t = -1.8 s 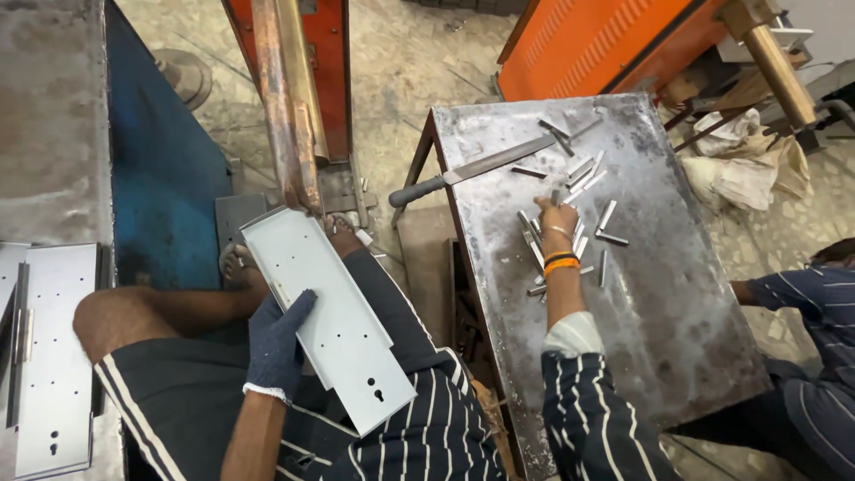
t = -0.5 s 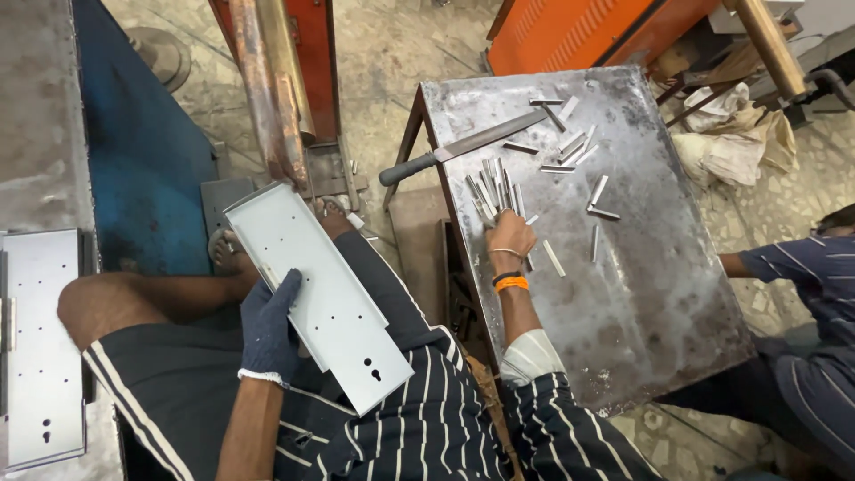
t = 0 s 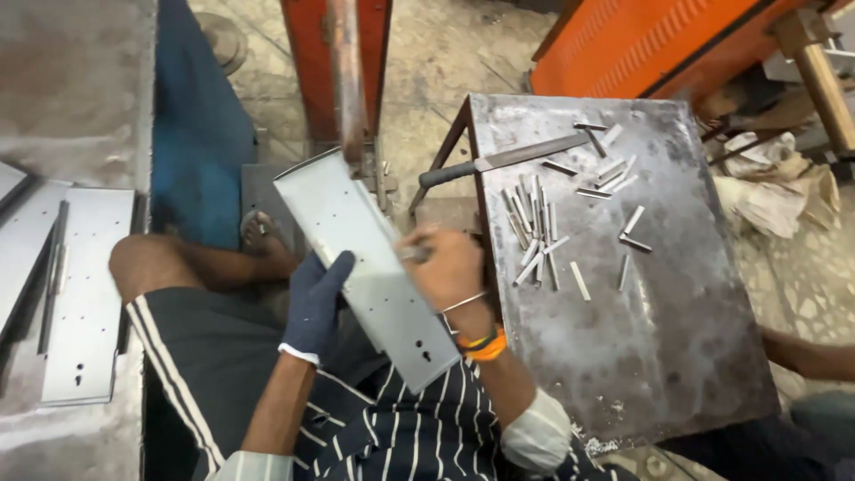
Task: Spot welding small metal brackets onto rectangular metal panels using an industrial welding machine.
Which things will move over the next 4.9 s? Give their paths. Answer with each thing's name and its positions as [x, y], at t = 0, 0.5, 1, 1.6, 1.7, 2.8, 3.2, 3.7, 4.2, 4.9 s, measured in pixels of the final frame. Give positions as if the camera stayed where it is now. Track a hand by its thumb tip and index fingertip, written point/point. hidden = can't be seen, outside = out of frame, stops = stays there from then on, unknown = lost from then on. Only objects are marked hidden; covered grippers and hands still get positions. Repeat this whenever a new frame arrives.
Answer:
rectangular metal panel: [367, 267] [311, 261] [300, 267] [336, 242] [334, 244] [321, 180] [318, 201] [75, 427] outside hidden
rectangular metal panel: [88, 294] [88, 294] [88, 294] [88, 294] [88, 294] [88, 294] [88, 294] [88, 294] [88, 294] [49, 267]
flat metal gauge strip: [412, 253] [329, 238] [361, 252] [394, 214] [390, 216] hidden hidden [190, 360] [214, 354] [354, 261]
small metal bracket: hidden [310, 263] [330, 225] [371, 180] [368, 182] [357, 131] [362, 181] hidden hidden hidden
left hand: [344, 258]/[351, 250] [313, 262]/[311, 243] [291, 261]/[293, 247] [322, 218]/[320, 190] [323, 222]/[320, 195] [308, 153]/[309, 133] [304, 194]/[301, 169] [54, 432]/[37, 441] [92, 362]/[6, 364] [152, 263]/[62, 249]
right hand: [402, 249]/[413, 242] [336, 245]/[335, 237] [347, 245]/[368, 216] [374, 200]/[377, 180] [373, 205]/[376, 183] [379, 208]/[385, 172] [366, 215]/[385, 226] [209, 366]/[233, 361] [228, 356]/[247, 355] [365, 268]/[367, 274]

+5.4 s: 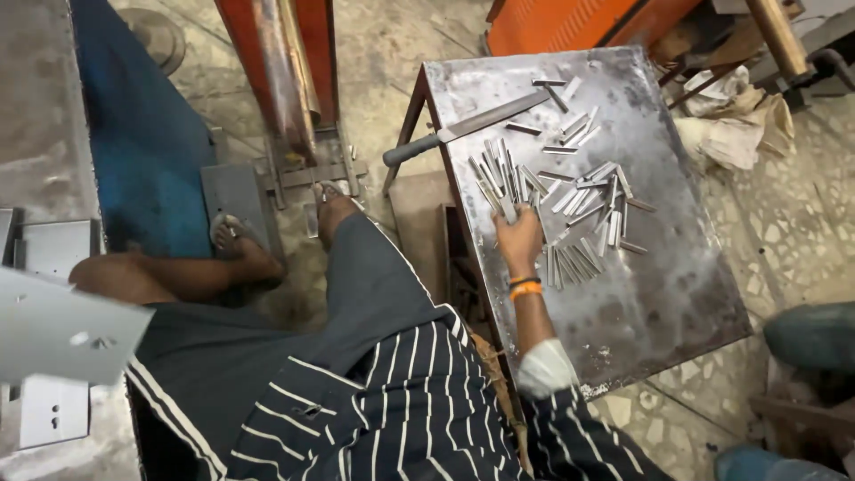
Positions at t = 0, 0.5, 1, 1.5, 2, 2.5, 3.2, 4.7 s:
rectangular metal panel: [60, 327] [306, 253] [340, 251] [309, 259] [275, 278] [276, 248] [234, 179] [75, 393]
flat metal gauge strip: [508, 210] [506, 210] [392, 240] [313, 253] [360, 239] [362, 189] [351, 179] [185, 380]
small metal bracket: hidden hidden [354, 225] [346, 219] [335, 211] [342, 173] [310, 117] hidden
left hand: [179, 253]/[147, 250] [280, 243]/[280, 236] [328, 246]/[334, 237] [316, 264]/[316, 252] [301, 259]/[302, 239] [301, 217]/[297, 190] [264, 143]/[265, 115] [108, 380]/[67, 374]
right hand: [491, 212]/[507, 208] [515, 220]/[519, 217] [386, 246]/[400, 231] [326, 259]/[327, 248] [347, 237]/[353, 210] [345, 190]/[355, 182] [345, 182]/[363, 179] [206, 381]/[235, 374]

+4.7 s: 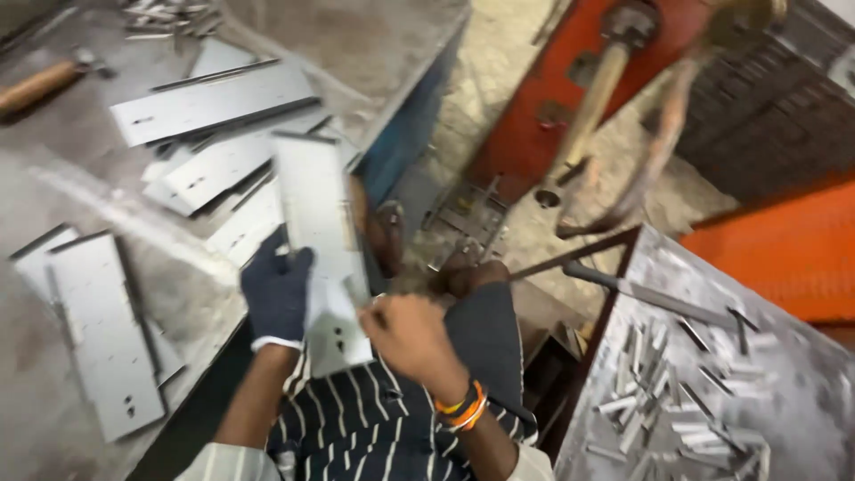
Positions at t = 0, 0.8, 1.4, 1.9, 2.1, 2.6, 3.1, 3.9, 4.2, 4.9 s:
rectangular metal panel: [321, 251] [97, 321] [97, 321] hidden hidden hidden hidden hidden hidden hidden
rectangular metal panel: [254, 220] [254, 220] [327, 177] [505, 242] [550, 271] [570, 316] [563, 315] [546, 292] [542, 291] [570, 309]
flat metal gauge strip: [354, 294] [358, 304] [392, 280] [538, 294] [613, 345] [639, 364] [626, 375] [517, 282] [543, 298] [556, 309]
small metal bracket: hidden hidden hidden hidden hidden hidden hidden hidden [531, 275] [555, 275]
left hand: [308, 253]/[291, 229] [285, 236]/[249, 203] [325, 200]/[284, 174] [446, 216]/[450, 210] [478, 243]/[481, 238] [501, 274]/[502, 270] [496, 273]/[500, 269] [493, 284]/[495, 281] [489, 277]/[489, 276] [511, 287]/[513, 278]
right hand: [368, 306]/[380, 317] [373, 307]/[369, 305] [406, 289]/[400, 286] [527, 299]/[537, 290] [597, 331]/[614, 343] [637, 364]/[646, 365] [627, 386]/[637, 388] [523, 292]/[528, 288] [529, 292]/[546, 284] [553, 295]/[562, 296]

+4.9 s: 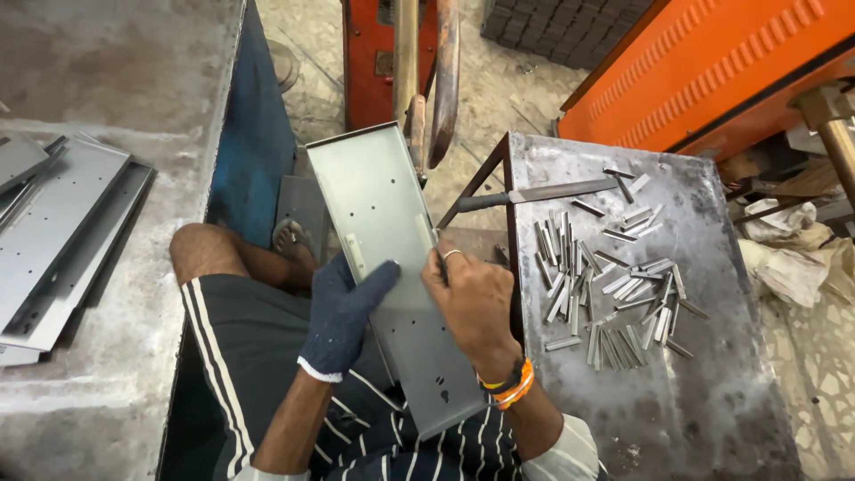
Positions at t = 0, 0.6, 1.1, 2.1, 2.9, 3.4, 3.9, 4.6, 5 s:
rectangular metal panel: [398, 278] [403, 250] [397, 219] [328, 268] outside outside outside hidden hidden
rectangular metal panel: [91, 261] [91, 261] [91, 261] [91, 261] [91, 261] [91, 261] [74, 250] [270, 246] [405, 276]
flat metal gauge strip: [441, 265] [448, 230] [450, 231] hidden [202, 353] [249, 318] [249, 297] [374, 229] [544, 265]
small metal bracket: [425, 234] [435, 211] [424, 176] [390, 212] hidden hidden hidden hidden hidden
left hand: [387, 267]/[391, 256] [392, 234]/[392, 215] [384, 196]/[384, 180] [333, 245]/[332, 224] outside [129, 253]/[121, 240] [133, 253]/[109, 256] [256, 243]/[265, 226] [349, 260]/[369, 257]
right hand: [431, 254]/[441, 250] [434, 222]/[447, 229] [436, 229]/[454, 222] [380, 248]/[411, 261] [209, 357]/[206, 354] [252, 321]/[253, 320] [257, 300]/[253, 298] [375, 229]/[373, 226] [532, 267]/[544, 268]

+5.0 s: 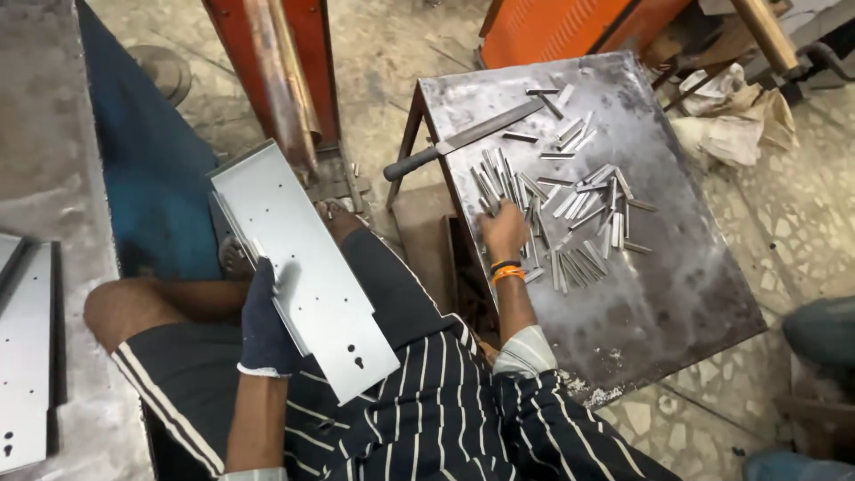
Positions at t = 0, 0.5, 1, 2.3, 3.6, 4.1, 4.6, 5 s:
rectangular metal panel: [305, 271] [288, 275] [272, 279] [250, 279] [258, 193] [265, 222] [27, 480] outside
flat metal gauge strip: [489, 208] [494, 206] [301, 260] [343, 245] hidden hidden [169, 430] [186, 407]
small metal bracket: hidden hidden [277, 249] [312, 214] [303, 138] [318, 184] hidden hidden
left hand: [268, 264]/[292, 254] [254, 259]/[279, 252] [287, 266]/[291, 254] [272, 261]/[276, 238] [260, 173]/[262, 151] [264, 219]/[258, 189] [51, 463]/[32, 472] outside
right hand: [477, 214]/[490, 212] [495, 214]/[506, 214] [298, 265]/[309, 246] [327, 240]/[329, 208] [340, 215]/[338, 175] [340, 239]/[362, 240] [182, 435]/[217, 420] [187, 416]/[227, 401]

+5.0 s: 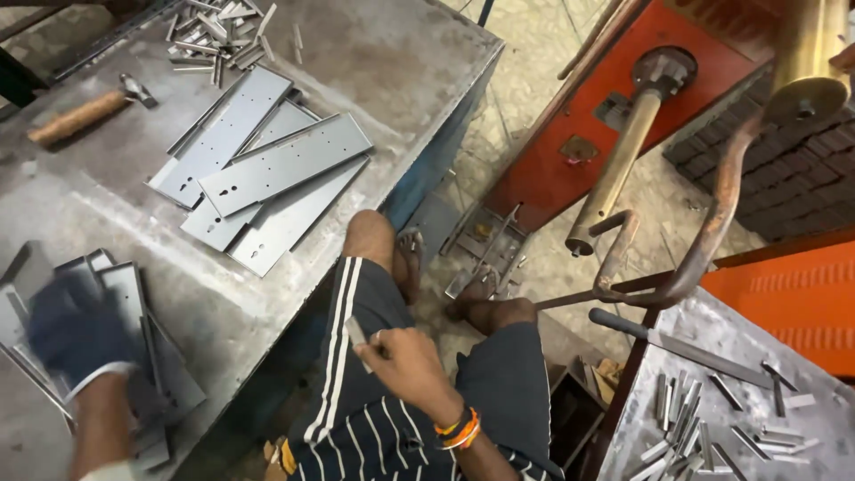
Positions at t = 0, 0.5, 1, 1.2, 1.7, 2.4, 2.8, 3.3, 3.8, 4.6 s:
rectangular metal panel: [67, 341] [119, 329] [119, 329] hidden hidden hidden hidden hidden hidden hidden
rectangular metal panel: [286, 164] [286, 169] [340, 152] [430, 229] [530, 332] [555, 365] [565, 367] [539, 351] [540, 340] [595, 359]
flat metal gauge strip: [358, 341] [397, 331] [475, 307] [551, 337] [659, 426] [644, 425] [591, 353] [564, 341] [571, 350] [616, 352]
small metal bracket: hidden hidden hidden hidden hidden hidden hidden [540, 348] [566, 318] [611, 319]
left hand: [116, 300]/[78, 285] [310, 191]/[280, 142] [337, 173]/[328, 160] [405, 215]/[412, 210] [498, 294]/[500, 293] [523, 327]/[526, 327] [532, 337]/[533, 336] [521, 339]/[523, 332] [518, 323]/[518, 313] [566, 316]/[569, 304]
right hand: [357, 349]/[379, 362] [396, 338]/[416, 355] [478, 320]/[472, 313] [546, 349]/[551, 340] [652, 428]/[664, 440] [639, 423]/[656, 431] [593, 371]/[601, 379] [565, 346]/[569, 344] [562, 338]/[584, 324] [610, 332]/[610, 342]

